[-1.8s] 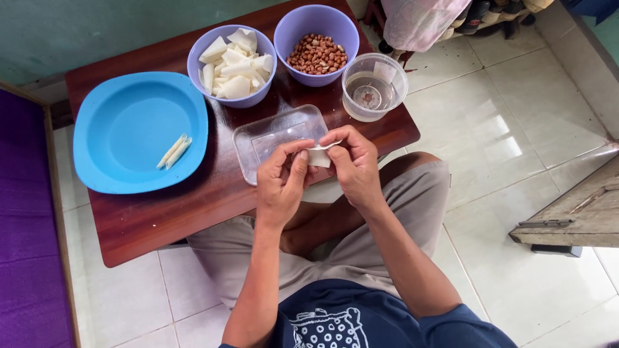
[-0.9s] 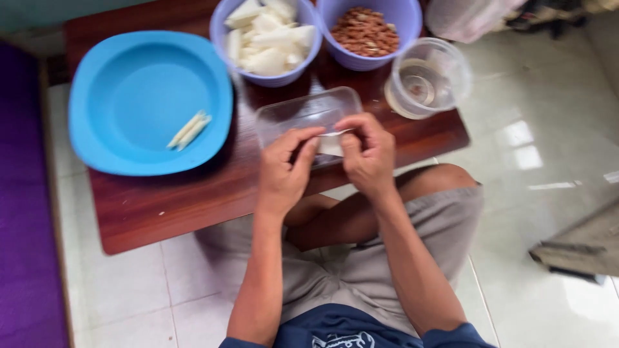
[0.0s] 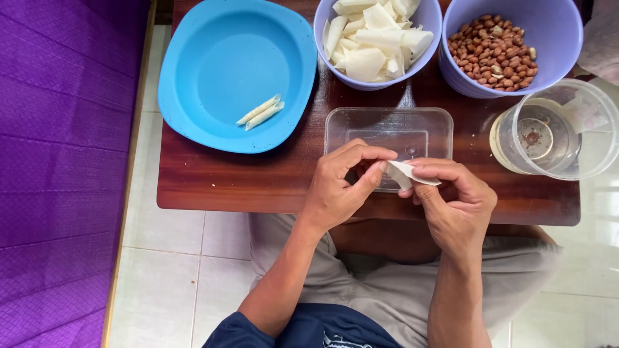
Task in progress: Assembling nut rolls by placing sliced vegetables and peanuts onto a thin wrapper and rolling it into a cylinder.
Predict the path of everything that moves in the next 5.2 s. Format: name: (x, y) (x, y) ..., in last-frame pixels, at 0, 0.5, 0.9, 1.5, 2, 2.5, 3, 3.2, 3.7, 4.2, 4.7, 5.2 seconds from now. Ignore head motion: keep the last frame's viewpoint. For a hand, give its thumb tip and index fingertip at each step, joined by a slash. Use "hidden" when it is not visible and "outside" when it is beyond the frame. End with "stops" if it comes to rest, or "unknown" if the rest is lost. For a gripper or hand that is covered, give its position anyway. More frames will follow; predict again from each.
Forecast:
thin white wrapper: (403, 174) (408, 169) (410, 163) (395, 161) (414, 152) (395, 159) (385, 152) (394, 145) (392, 147) (394, 167) stops
folded white wrapper piece: (406, 6) (406, 6) (406, 6) (406, 6) (406, 6) (406, 6) (406, 6) (406, 6) (406, 6) (406, 6) (373, 37) (398, 58)
left hand: (385, 163)/(394, 155) (383, 165)/(393, 165) (393, 164)/(397, 131) (395, 149)/(405, 112) (401, 144)/(406, 116) (398, 123)/(405, 123) (371, 141)/(374, 130) (374, 150)/(378, 136) (372, 151)/(376, 136) (365, 127)/(371, 118) (349, 30)/(366, 5) (336, 42)/(363, 8)
right hand: (412, 175)/(417, 176) (419, 168)/(415, 189) (443, 149)/(423, 162) (415, 154)/(410, 146) (426, 152)/(446, 108) (411, 182)/(422, 138) (406, 170)/(400, 154) (397, 163)/(395, 152) (398, 161)/(396, 151) (415, 139)/(411, 126) (385, 86)/(374, 55) (390, 78)/(385, 48)

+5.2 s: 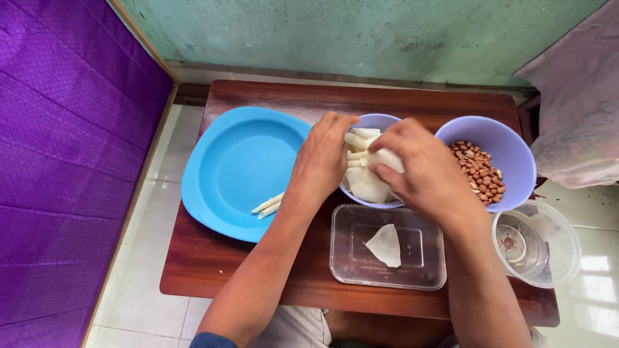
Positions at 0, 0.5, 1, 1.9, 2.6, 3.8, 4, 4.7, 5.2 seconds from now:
folded white wrapper piece: (385, 160) (386, 161) (382, 178) stops
left hand: (337, 144)/(358, 123) (344, 137)/(356, 122) (385, 148)/(393, 137) (443, 174)/(452, 171) (438, 184)/(439, 179) stops
right hand: (380, 173)/(375, 152) (379, 170)/(376, 160) (408, 244)/(400, 229) (473, 184)/(480, 171) (503, 155)/(487, 144) (459, 185)/(459, 185) (455, 184)/(458, 182) (462, 152)/(455, 148) (474, 146)/(468, 146)

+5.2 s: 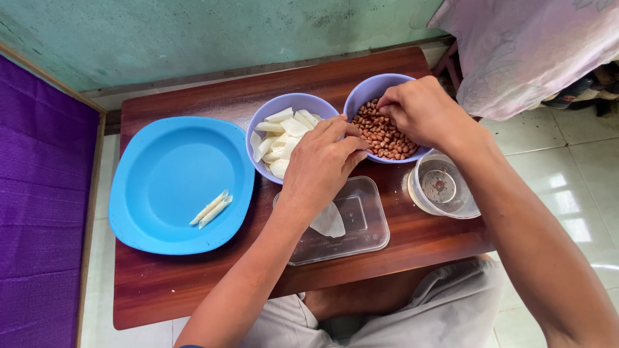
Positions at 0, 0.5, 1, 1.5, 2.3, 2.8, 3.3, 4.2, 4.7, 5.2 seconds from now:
left hand: (363, 152)/(364, 147) (364, 152)/(365, 148) (362, 153)/(365, 148) (354, 150)/(353, 133) (327, 239)/(326, 234) (327, 240)/(327, 237) (327, 241)/(325, 238) (322, 240)/(320, 237) (322, 241)/(320, 237) (321, 236)/(318, 233)
right hand: (390, 108)/(386, 109) (400, 135)/(398, 135) (401, 120)/(404, 121) (393, 146)/(389, 135) (337, 226)/(336, 226) (339, 229)/(334, 229) (336, 229)/(335, 225) (337, 236)/(329, 228) stops

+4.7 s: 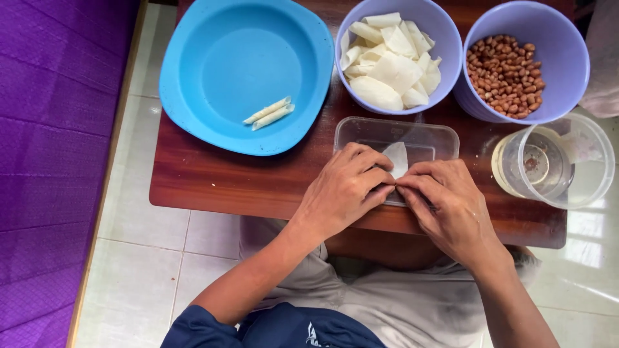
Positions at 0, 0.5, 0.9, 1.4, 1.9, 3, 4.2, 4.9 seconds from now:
left hand: (389, 188)/(388, 183) (391, 183)/(388, 178) (393, 184)/(388, 179) (389, 184)/(401, 152) (395, 182)/(403, 166) (398, 175)/(400, 166) (390, 182)/(389, 178) (391, 182)/(389, 176)
right hand: (404, 194)/(397, 180) (402, 191)/(398, 177) (401, 180)/(400, 179) (417, 161)/(416, 160) (414, 173)/(412, 173) (411, 177)/(409, 175) (402, 180)/(410, 179) (401, 175)/(416, 179)

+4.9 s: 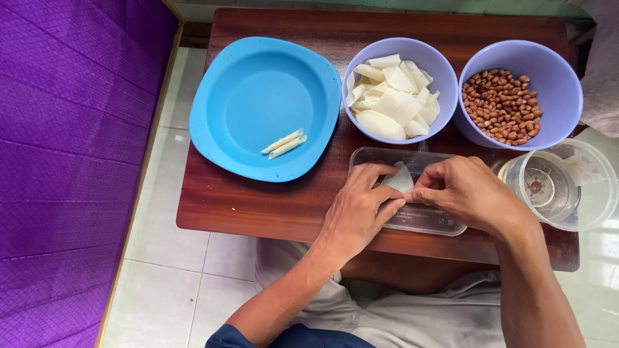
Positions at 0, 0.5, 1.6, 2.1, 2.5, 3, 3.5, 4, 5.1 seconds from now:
thin white wrapper: (400, 181) (399, 181) (395, 177) (395, 178) (393, 179) (395, 179) (396, 180) (395, 180) (409, 207)
left hand: (400, 204)/(398, 199) (400, 203)/(399, 201) (397, 199)/(396, 191) (397, 197)/(394, 185) (395, 195)/(394, 182) (393, 196)/(389, 188) (390, 194)/(387, 189) (390, 195)/(389, 179) (411, 218)/(408, 201)
right hand: (410, 198)/(424, 202) (415, 202)/(409, 200) (409, 196)/(400, 186) (415, 199)/(403, 186) (412, 197)/(399, 180) (406, 191)/(400, 185) (403, 191)/(401, 188) (409, 193)/(402, 181) (423, 210)/(422, 205)

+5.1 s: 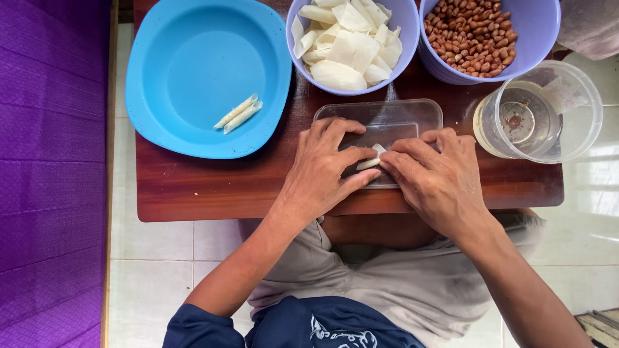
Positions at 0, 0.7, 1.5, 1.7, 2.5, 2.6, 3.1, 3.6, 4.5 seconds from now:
thin white wrapper: (373, 159) (377, 151) (376, 147) (376, 147) (377, 131) (385, 127) (397, 138) (385, 158) (372, 167)
left hand: (376, 172)/(372, 154) (374, 161)/(373, 154) (370, 156)/(368, 151) (371, 156)/(368, 150) (353, 135)/(357, 119) (377, 149)/(377, 127) (395, 157)/(392, 137) (395, 168)/(398, 157) (361, 177)/(359, 134)
right hand: (387, 162)/(386, 156) (385, 157)/(385, 154) (381, 155)/(380, 146) (383, 153)/(379, 147) (387, 132)/(381, 136) (392, 132)/(383, 136) (398, 151)/(378, 164) (397, 163)/(386, 165) (387, 166)/(381, 170)

